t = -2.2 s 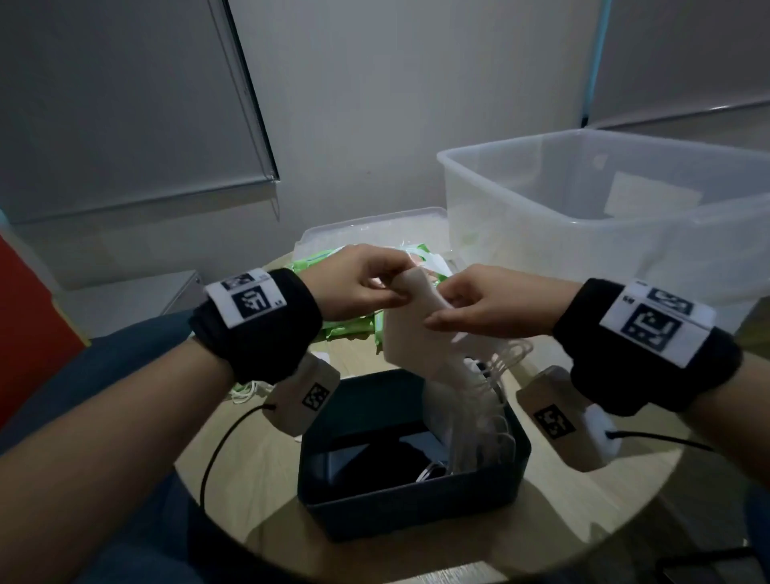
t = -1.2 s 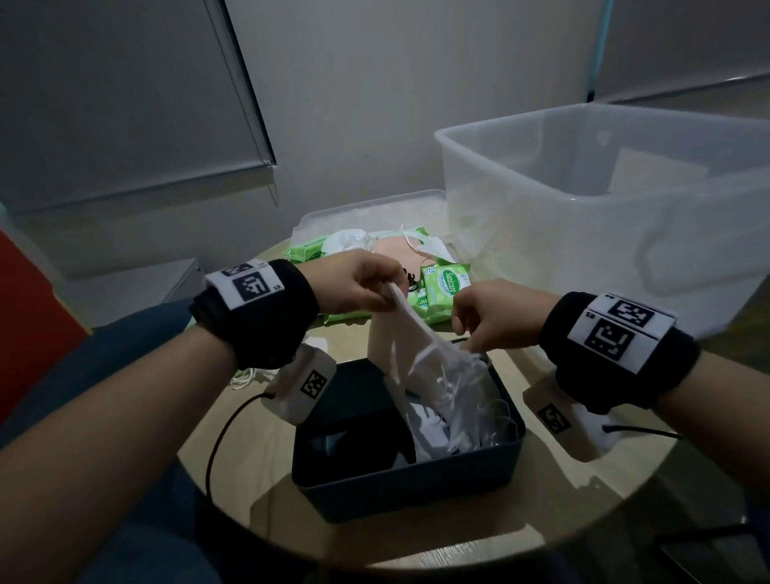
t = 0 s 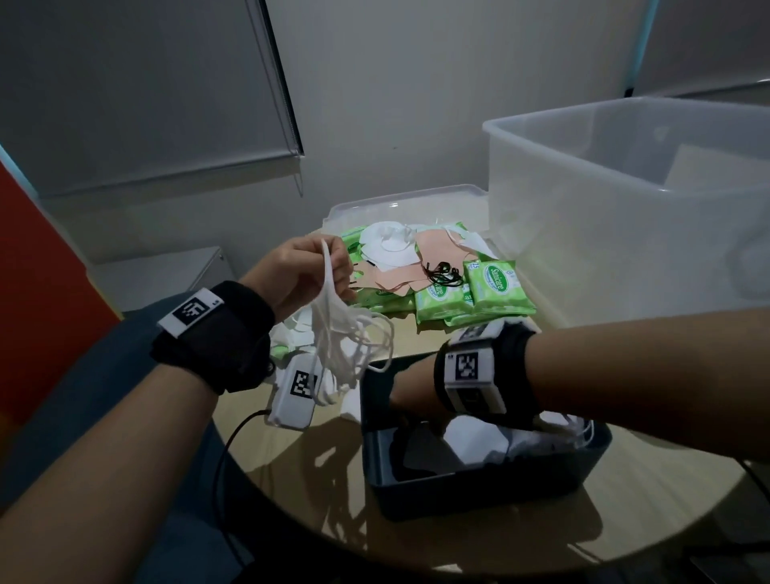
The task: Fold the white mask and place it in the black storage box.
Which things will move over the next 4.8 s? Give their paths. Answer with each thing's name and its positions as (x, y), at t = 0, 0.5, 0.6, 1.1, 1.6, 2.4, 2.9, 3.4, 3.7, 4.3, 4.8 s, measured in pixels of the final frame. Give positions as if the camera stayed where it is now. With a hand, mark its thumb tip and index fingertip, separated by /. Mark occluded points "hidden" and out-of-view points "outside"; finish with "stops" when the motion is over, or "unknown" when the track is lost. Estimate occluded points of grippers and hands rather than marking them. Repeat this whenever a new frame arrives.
white folded face masks: (337, 325) (364, 353) (360, 355) (445, 336) (467, 344) (502, 343) (506, 333) (435, 420) (484, 396) (518, 386) (514, 401)
white face mask: (472, 441) (464, 437) (409, 442) (502, 336) (550, 316) (551, 317) (548, 322) hidden hidden hidden hidden
left hand: (335, 283)/(333, 272) (341, 315)/(345, 305) (345, 306)/(348, 296) (439, 285)/(468, 284) (477, 289)/(488, 295) (505, 284)/(518, 268) (498, 273)/(497, 287) (435, 386)/(451, 383) (481, 362)/(490, 359) (503, 357)/(503, 337) (521, 374)/(514, 330)
right hand: (428, 440)/(403, 426) (409, 426)/(390, 410) (404, 399)/(387, 385) (496, 324)/(497, 307) (520, 318)/(498, 292) (524, 279)/(510, 306) (508, 311)/(496, 311) (546, 358)/(532, 338) (546, 362)/(542, 346) (545, 368)/(547, 359) (547, 381)/(541, 350)

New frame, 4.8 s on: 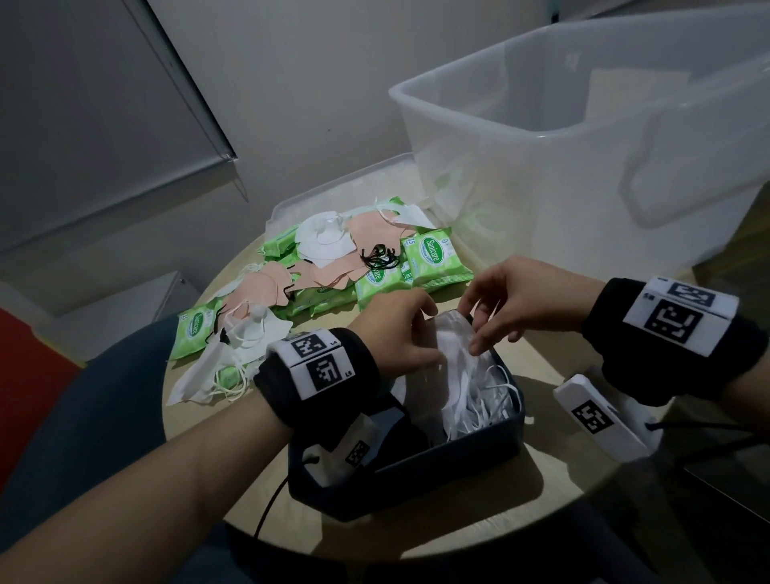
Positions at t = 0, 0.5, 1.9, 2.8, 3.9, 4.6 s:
white folded face masks: (440, 379) (434, 382) (424, 364) (430, 374) (365, 380) (365, 380)
left hand: (446, 350)/(436, 306) (430, 426)/(412, 414) (440, 339)/(437, 313) (444, 336)/(450, 316) (397, 285)/(385, 285) (309, 381)/(310, 355)
right hand: (465, 354)/(457, 323) (458, 358)/(451, 327) (444, 344)/(415, 314) (460, 349)/(444, 318) (411, 303)/(414, 281) (311, 352)/(309, 343)

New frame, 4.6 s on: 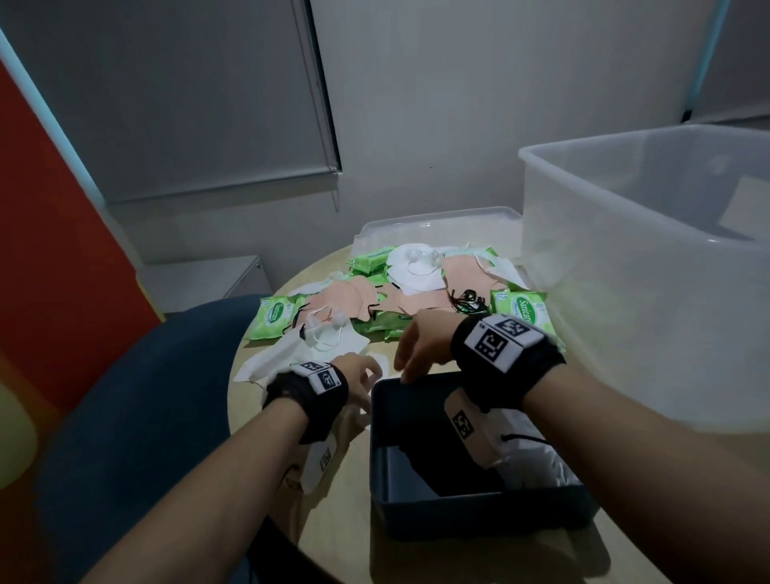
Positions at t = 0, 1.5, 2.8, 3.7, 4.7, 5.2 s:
white face masks with ear loops: (375, 365) (441, 321) (443, 306) (411, 334) (421, 322) (435, 330)
left hand: (373, 403)/(377, 377) (358, 420)/(365, 390) (446, 267)/(422, 282) (349, 371)/(353, 349) (407, 285)/(422, 285) (441, 288)/(451, 281)
right hand: (398, 379)/(394, 369) (450, 319)/(441, 313) (450, 290)/(433, 297) (421, 335)/(435, 339) (433, 330)/(433, 338) (438, 335)/(421, 335)

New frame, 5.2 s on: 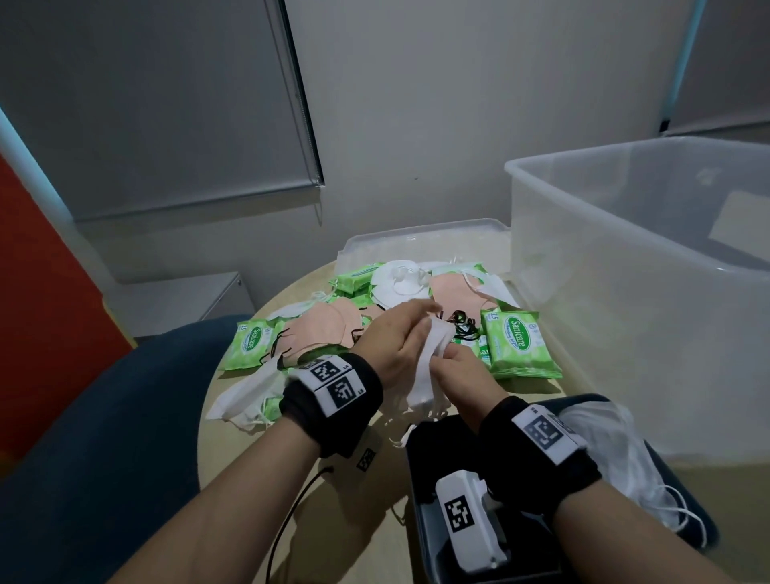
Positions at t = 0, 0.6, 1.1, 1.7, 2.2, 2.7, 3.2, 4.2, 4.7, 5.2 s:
white face masks with ear loops: (423, 367) (383, 342) (390, 378) (396, 368) (415, 365) (419, 358) (406, 335) (428, 354) (402, 365) (405, 358)
white face mask: (247, 395) hidden hidden (301, 352) (386, 319) (382, 305) (404, 324) hidden hidden hidden
left hand: (429, 316)/(439, 307) (370, 277)/(365, 294) (367, 309)/(368, 328) (294, 328)/(303, 327) (374, 311)/(372, 292) (369, 284)/(364, 256) (378, 333)/(387, 282) (434, 350)/(443, 318) (415, 320)/(411, 319) (389, 301)/(391, 313)
right hand: (427, 366)/(408, 367) (404, 371)/(398, 372) (399, 363)/(397, 366) (413, 352)/(408, 356) (417, 341)/(415, 348) (423, 338)/(419, 349) (433, 332)/(420, 337) (428, 339)/(421, 346) (425, 356)/(401, 346) (412, 321)/(390, 334)

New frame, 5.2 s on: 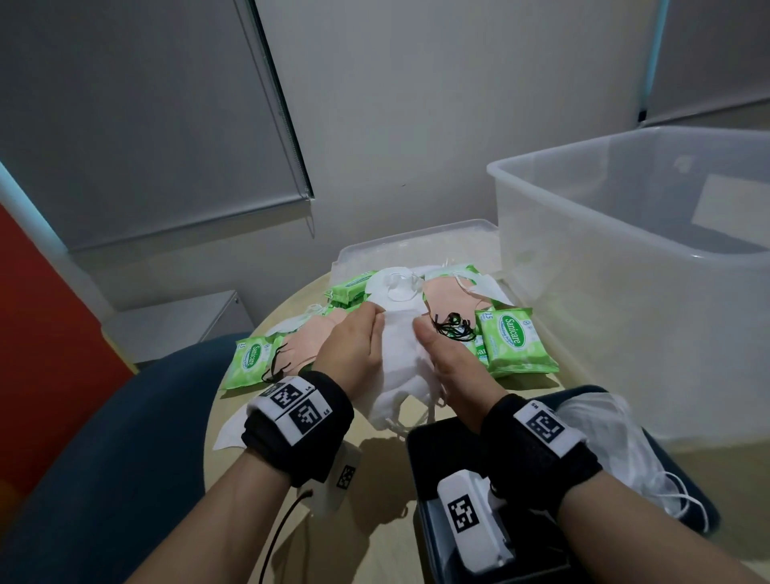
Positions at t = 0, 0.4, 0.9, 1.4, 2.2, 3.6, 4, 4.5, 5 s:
white face masks with ear loops: (401, 365) (357, 319) (424, 345) (458, 321) (502, 350) (562, 461) (577, 459) (581, 457) (587, 456)
left hand: (381, 309)/(385, 321) (306, 263)/(316, 283) (429, 266)/(420, 295) (432, 226)/(443, 273) (513, 252)/(486, 301) (546, 435)/(547, 422) (554, 435)/(552, 422) (563, 407)/(562, 396) (574, 429)/(573, 390)
right hand: (405, 328)/(385, 342) (419, 344)/(428, 345) (492, 315)/(475, 321) (560, 338)/(536, 360) (489, 410)/(482, 348) (617, 441)/(622, 434) (594, 425)/(597, 424) (598, 410)/(594, 409) (587, 403)/(584, 401)

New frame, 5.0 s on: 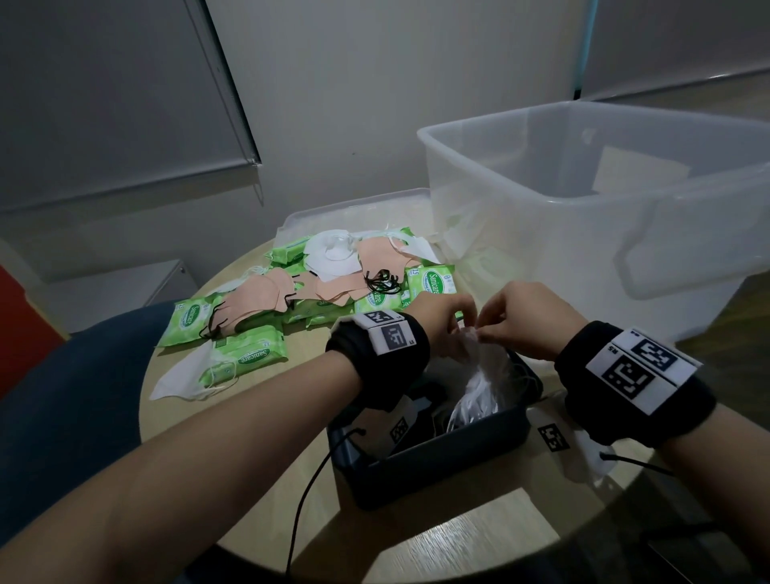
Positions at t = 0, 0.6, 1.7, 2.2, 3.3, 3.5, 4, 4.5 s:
white face masks with ear loops: (472, 376) (472, 366) (467, 370) (459, 378) (456, 382) (453, 378) (456, 384) (444, 387)
left hand: (464, 356)/(468, 325) (455, 327)/(452, 314) (449, 369)/(433, 362) (442, 375)/(437, 374) (453, 359)/(442, 353) (450, 357)/(430, 360) (450, 351)/(435, 352) (414, 334)/(404, 339)
right hand: (471, 331)/(471, 331) (462, 366)/(492, 353) (481, 360)/(458, 312) (456, 368)/(440, 326) (460, 360)/(438, 329) (455, 362)/(439, 329) (439, 339)/(437, 304) (413, 319)/(412, 300)

